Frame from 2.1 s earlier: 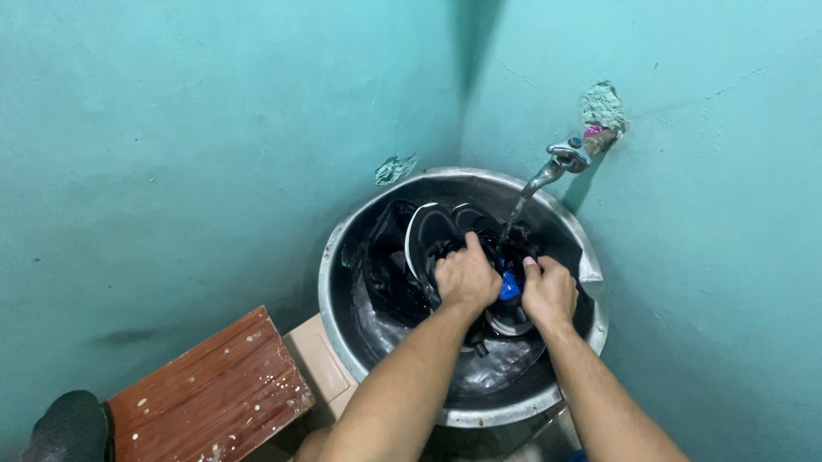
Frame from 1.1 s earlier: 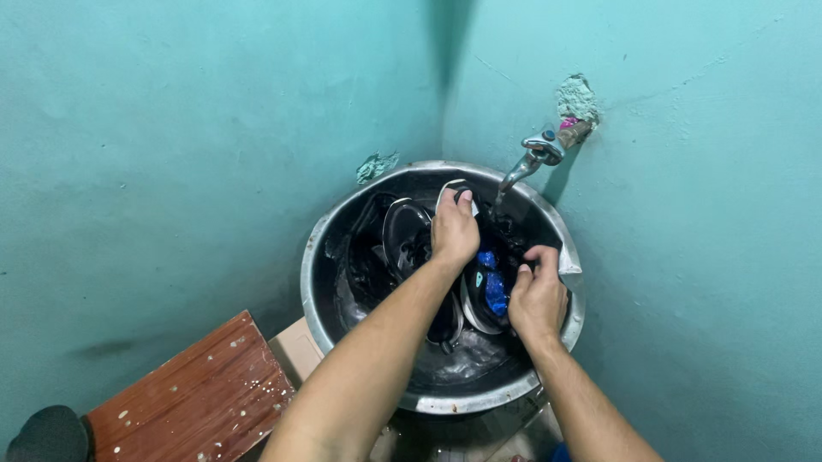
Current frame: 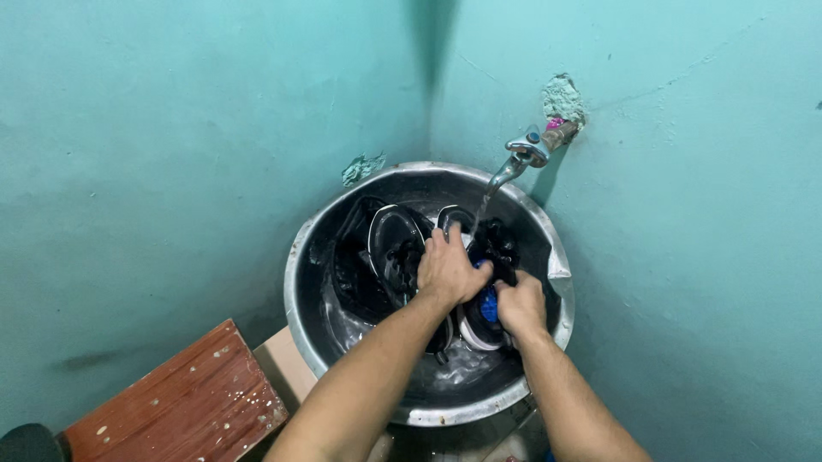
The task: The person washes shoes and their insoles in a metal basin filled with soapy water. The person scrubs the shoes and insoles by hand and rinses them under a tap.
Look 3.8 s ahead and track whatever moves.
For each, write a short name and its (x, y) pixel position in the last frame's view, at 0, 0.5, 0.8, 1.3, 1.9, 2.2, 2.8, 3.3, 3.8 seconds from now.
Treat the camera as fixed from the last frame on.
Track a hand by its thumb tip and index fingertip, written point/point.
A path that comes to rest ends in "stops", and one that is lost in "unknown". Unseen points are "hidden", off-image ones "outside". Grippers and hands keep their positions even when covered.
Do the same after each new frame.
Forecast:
black sneaker with white sole: (475, 277) (477, 282) (495, 260) (486, 256) (490, 284) (486, 287) (488, 286) (501, 277) (486, 285)
left hand: (484, 269)/(453, 224) (452, 265)/(449, 223) (476, 277)/(476, 259) (463, 232)/(488, 236) (481, 243)/(478, 263) (476, 250)/(464, 268) (430, 247)/(469, 261) (475, 228)/(503, 250) (470, 234)/(479, 254)
right hand: (499, 282)/(504, 276) (502, 272)/(498, 270) (510, 257)/(525, 247) (483, 307)/(507, 244) (496, 250)/(496, 259) (480, 251)/(497, 256) (502, 251)/(495, 257) (521, 257)/(517, 249) (487, 252)/(486, 257)

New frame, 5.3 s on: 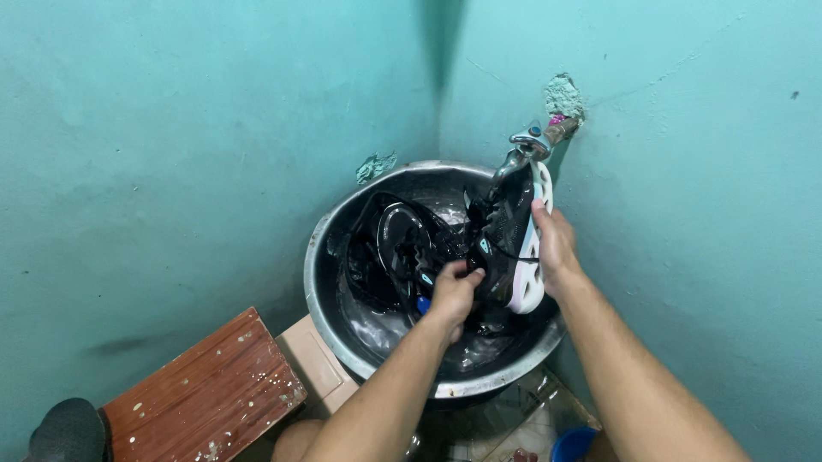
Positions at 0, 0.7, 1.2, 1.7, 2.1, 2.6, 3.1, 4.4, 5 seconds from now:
black sneaker with white sole: (512, 237) (499, 250) (498, 263) (492, 272) (489, 270) (494, 261) (483, 240) (473, 206) (466, 206)
left hand: (479, 269)/(471, 262) (484, 243)/(469, 209) (501, 267)/(494, 228) (502, 235)/(484, 209) (494, 235)/(489, 198) (480, 214)/(483, 191) (473, 223)/(448, 215) (459, 207)/(470, 216) (453, 219)/(437, 192)
right hand: (539, 202)/(525, 204) (527, 223)/(492, 236) (507, 226)/(500, 241) (544, 221)/(516, 221) (514, 241)/(501, 251) (486, 200)/(505, 218) (503, 191)/(483, 196) (480, 225)/(496, 223) (500, 220)/(487, 233)

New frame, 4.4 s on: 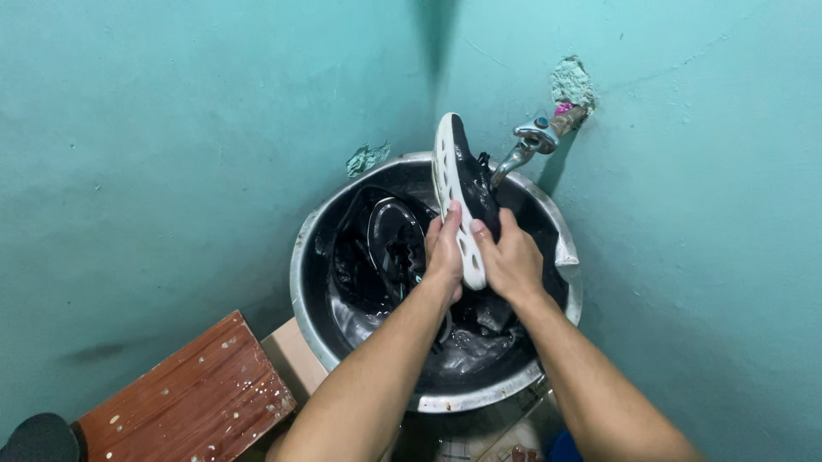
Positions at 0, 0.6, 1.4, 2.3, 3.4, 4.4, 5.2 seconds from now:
black sneaker with white sole: (467, 203) (460, 203) (457, 252) (490, 261) (486, 247) (465, 245) (469, 258)
left hand: (452, 203)/(464, 212) (447, 217)/(429, 188) (424, 220)/(463, 231) (475, 191)/(461, 194) (476, 217)/(484, 222) (486, 242)/(437, 208) (468, 240)/(450, 223)
right hand: (475, 223)/(492, 220) (496, 217)/(482, 230) (442, 273)/(455, 246) (484, 209)/(482, 215) (494, 209)/(488, 197) (507, 235)/(466, 238) (511, 244)/(485, 240)

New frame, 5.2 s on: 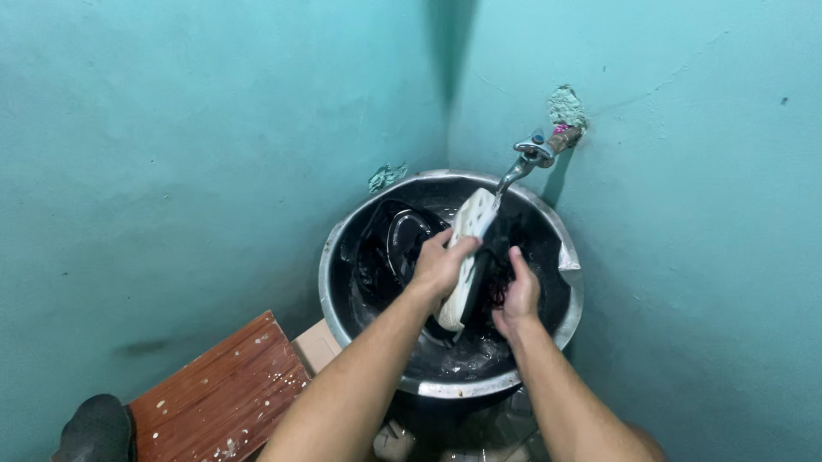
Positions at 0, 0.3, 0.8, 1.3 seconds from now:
black sneaker with white sole: (478, 261) (471, 260) (466, 267) (457, 272)
left hand: (477, 242)/(461, 230) (464, 227)/(473, 242) (456, 248)/(458, 239) (445, 249)/(455, 253)
right hand: (516, 249)/(494, 246) (502, 255)/(488, 262) (492, 274)/(498, 259) (500, 292)/(491, 270)

